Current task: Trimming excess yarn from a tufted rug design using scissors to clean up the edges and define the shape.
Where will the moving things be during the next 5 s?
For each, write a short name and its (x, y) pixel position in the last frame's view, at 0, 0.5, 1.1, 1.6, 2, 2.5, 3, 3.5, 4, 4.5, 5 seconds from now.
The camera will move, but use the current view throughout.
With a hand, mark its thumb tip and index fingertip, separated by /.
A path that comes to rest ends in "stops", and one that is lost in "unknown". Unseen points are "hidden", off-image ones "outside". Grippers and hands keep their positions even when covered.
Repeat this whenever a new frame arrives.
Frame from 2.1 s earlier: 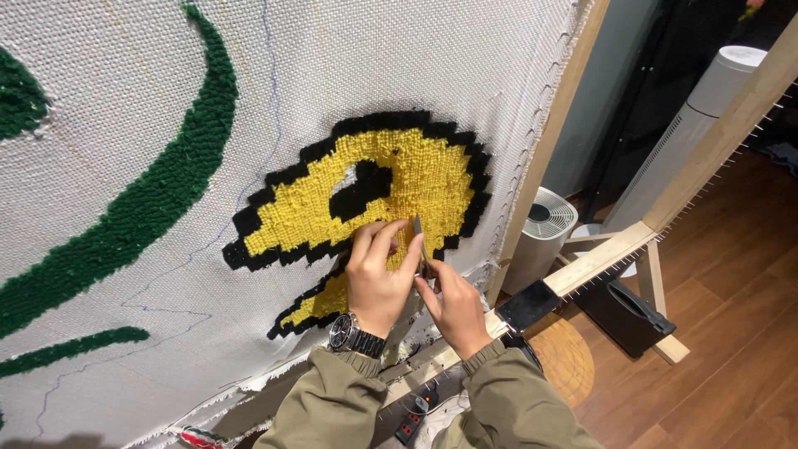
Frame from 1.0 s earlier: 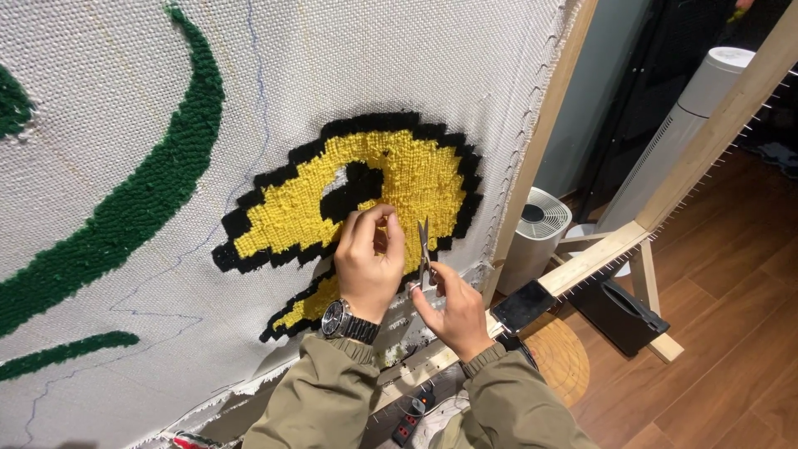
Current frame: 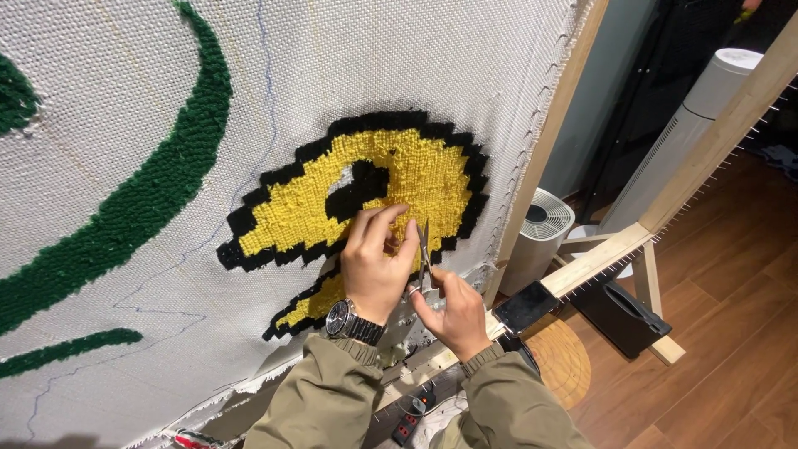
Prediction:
small metal scissors: (424, 256) (451, 248) (454, 248) (451, 233) (451, 232) (456, 242) (452, 236) (450, 231) (457, 239) (466, 231) (470, 223)
left hand: (408, 221)/(404, 207) (431, 227)/(420, 232) (435, 232)/(423, 231) (435, 236)/(424, 233) (435, 236)/(424, 234) (455, 212)/(452, 201) (448, 210)/(444, 202) (449, 207)/(445, 196) (448, 201)/(448, 194) (464, 210)/(456, 193) (459, 200)/(481, 158)
right hand: (416, 293)/(432, 275) (438, 280)/(453, 269) (444, 277)/(456, 269) (440, 263)/(454, 254) (442, 263)/(453, 256) (443, 272)/(460, 261) (443, 264)/(457, 256) (442, 260)/(455, 252) (443, 270)/(463, 261) (457, 260)/(472, 254) (463, 256)/(482, 245)

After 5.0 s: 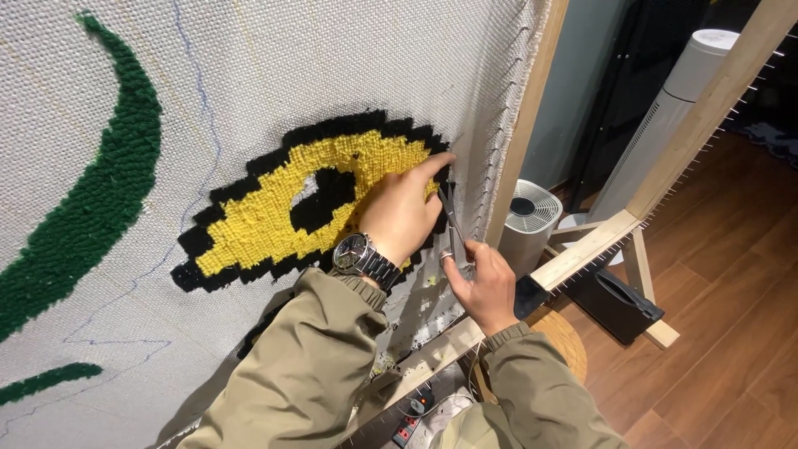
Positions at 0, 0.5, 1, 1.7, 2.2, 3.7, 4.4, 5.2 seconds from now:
small metal scissors: (453, 224) (452, 219) (456, 228) (466, 246) (453, 250) (445, 242) stops
left hand: (434, 204)/(455, 160) (436, 202)/(455, 158) (436, 199)/(449, 165) (438, 192)/(439, 187) (425, 224)/(442, 198) (426, 218)/(442, 188) stops
right hand: (448, 258)/(466, 246) (447, 249)/(461, 241) (450, 259)/(467, 249) (463, 275)/(481, 261) (453, 280)/(468, 268) (445, 274)/(460, 260) (436, 276)/(452, 266) (438, 276)/(454, 268)

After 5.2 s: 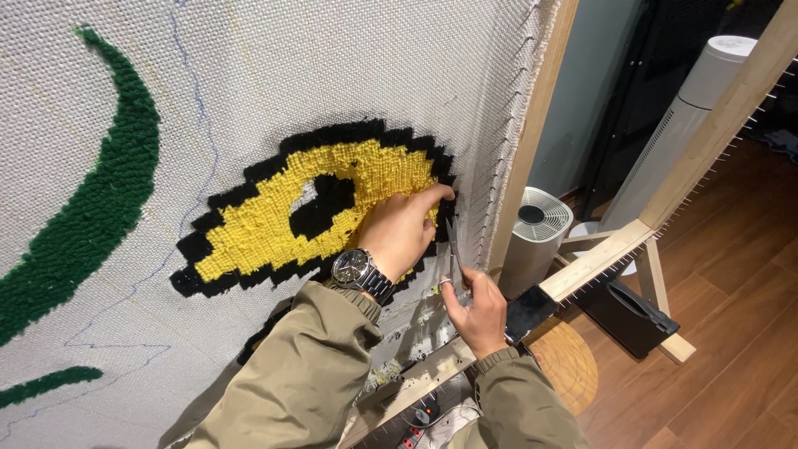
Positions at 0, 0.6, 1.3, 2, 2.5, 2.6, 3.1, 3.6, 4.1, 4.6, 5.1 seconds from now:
small metal scissors: (454, 252) (455, 252) (457, 246) (455, 239) (463, 233) (458, 233) (463, 245) (447, 267) (448, 270) (454, 265) (451, 259)
left hand: (428, 228)/(448, 195) (427, 227)/(447, 192) (427, 224)/(451, 186) (429, 224)/(453, 167) (429, 223)/(452, 164) (428, 223)/(451, 166) (429, 222)/(454, 168) stops
right hand: (444, 284)/(460, 276) (444, 282)/(461, 275) (449, 275)/(461, 268) (446, 269)/(462, 265) (455, 265)/(463, 261) (449, 266)/(464, 262) (449, 276)/(465, 268) (440, 297)/(455, 286) (444, 300)/(458, 289) (448, 293)/(457, 286) (447, 289)/(460, 282)

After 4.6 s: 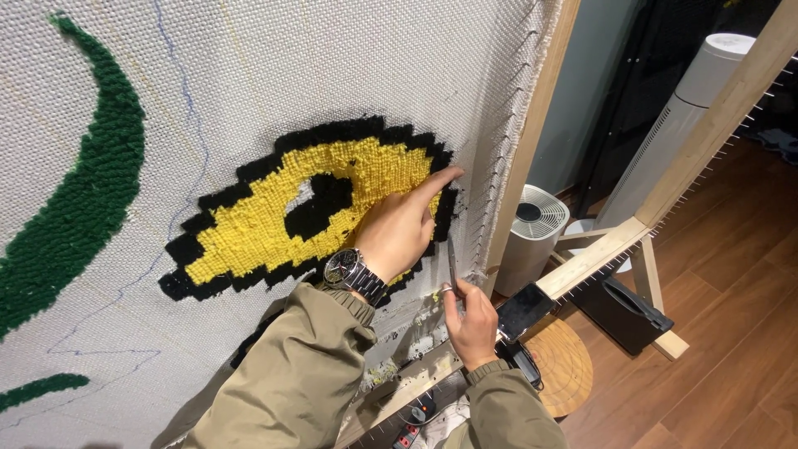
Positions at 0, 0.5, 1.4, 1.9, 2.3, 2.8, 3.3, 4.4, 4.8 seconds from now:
small metal scissors: (451, 264) (448, 258) (440, 257) (438, 258) (439, 258) (441, 253) stops
right hand: (445, 292)/(454, 286) (444, 288)/(457, 281) (433, 288)/(448, 278) (431, 289)/(444, 280) (433, 287)/(441, 282) (433, 285)/(441, 278) (433, 283)/(446, 276) (437, 282)/(444, 274) (430, 283)/(444, 274)

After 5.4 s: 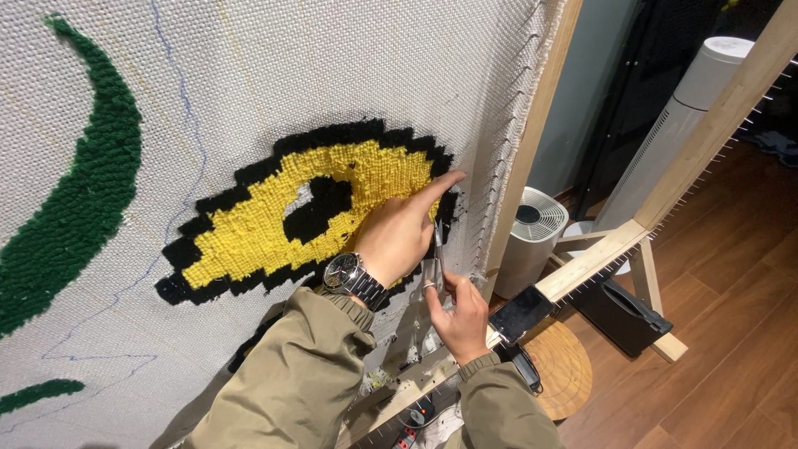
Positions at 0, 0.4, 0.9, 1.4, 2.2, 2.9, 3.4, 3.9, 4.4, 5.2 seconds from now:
small metal scissors: (438, 256) (441, 249) (441, 248) (451, 260) (465, 274) (463, 265) (437, 218) (437, 213) (443, 218) (447, 215)
left hand: (426, 226)/(458, 173) (426, 226)/(458, 173) (426, 227)/(459, 172) (434, 224)/(452, 178) (458, 252)/(436, 223) (441, 218)/(438, 186) (417, 209)/(441, 139) stops
right hand: (427, 288)/(442, 279) (432, 280)/(441, 275) (430, 279)/(442, 272) (435, 290)/(455, 280) (448, 305)/(469, 294) (452, 298)/(470, 284) (428, 253)/(447, 242) (428, 251)/(439, 240) (427, 254)/(443, 246) (436, 249)/(443, 243)

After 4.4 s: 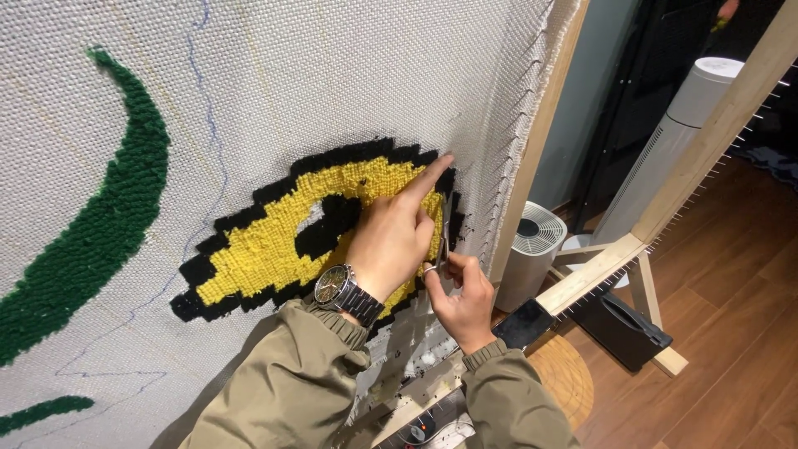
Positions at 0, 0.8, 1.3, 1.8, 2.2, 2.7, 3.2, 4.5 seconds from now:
small metal scissors: (445, 233) (449, 230) (443, 227) (447, 231) (456, 231) (446, 217) stops
left hand: (418, 224)/(446, 158) (418, 224)/(446, 158) (418, 223)/(447, 159) (417, 217)/(442, 156) (421, 212)/(441, 148) stops
right hand: (429, 268)/(446, 261) (438, 264)/(446, 257) (436, 264)/(447, 256) (438, 265)/(454, 257) (444, 262)/(455, 253) (438, 253)/(451, 241) stops

